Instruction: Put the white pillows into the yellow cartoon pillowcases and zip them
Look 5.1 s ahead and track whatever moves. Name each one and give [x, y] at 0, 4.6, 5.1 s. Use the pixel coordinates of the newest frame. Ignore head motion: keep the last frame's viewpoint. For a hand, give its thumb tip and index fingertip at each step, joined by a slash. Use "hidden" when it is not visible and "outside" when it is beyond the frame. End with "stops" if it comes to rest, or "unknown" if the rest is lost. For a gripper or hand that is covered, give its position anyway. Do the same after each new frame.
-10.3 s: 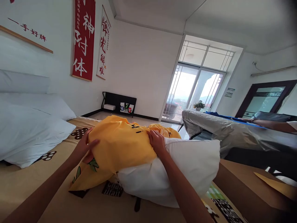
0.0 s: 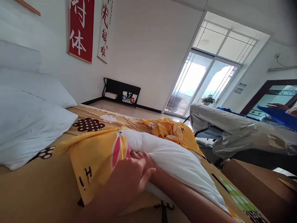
white pillow: [167, 161] outside [208, 160]
yellow cartoon pillowcase: [97, 164] [223, 103] [117, 151]
right hand: [134, 154]/[135, 158] [278, 175]/[256, 166] [201, 214]/[185, 191]

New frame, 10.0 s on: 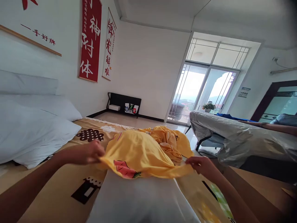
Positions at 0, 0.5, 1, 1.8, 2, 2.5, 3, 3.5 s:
white pillow: [139, 192] [139, 192] [145, 151] [134, 157] [134, 157] [135, 158] [134, 155] [136, 153]
yellow cartoon pillowcase: [137, 155] [137, 131] [137, 131] [137, 131] [137, 131] [137, 131] [137, 131] [136, 134]
left hand: [105, 128]/[102, 134] [89, 204]/[99, 188] [124, 131]/[127, 138] [147, 163]/[143, 161] [142, 154]/[140, 160] [134, 143]/[132, 149] [119, 135]/[120, 139] [115, 143]/[116, 139]
right hand: [189, 162]/[185, 163] [184, 201]/[176, 185] [158, 155]/[155, 147] [140, 172]/[144, 173] [141, 165]/[141, 163] [120, 170]/[119, 167] [126, 171]/[130, 169] [128, 166]/[126, 169]

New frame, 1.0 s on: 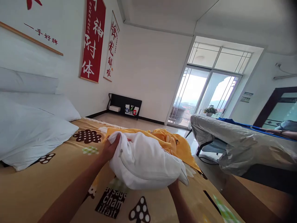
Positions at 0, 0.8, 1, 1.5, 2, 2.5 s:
white pillow: [142, 158] [130, 163] [130, 163] [131, 165] [130, 161] [132, 159]
left hand: [120, 135]/[123, 143] [144, 171]/[140, 168] [139, 160]/[137, 167] [130, 148]/[128, 155] [115, 139]/[116, 143] [111, 147]/[113, 143]
right hand: [156, 162]/[154, 152] [136, 180]/[140, 182] [137, 173]/[138, 170] [114, 178]/[113, 174] [121, 179]/[124, 177] [123, 174]/[120, 177]

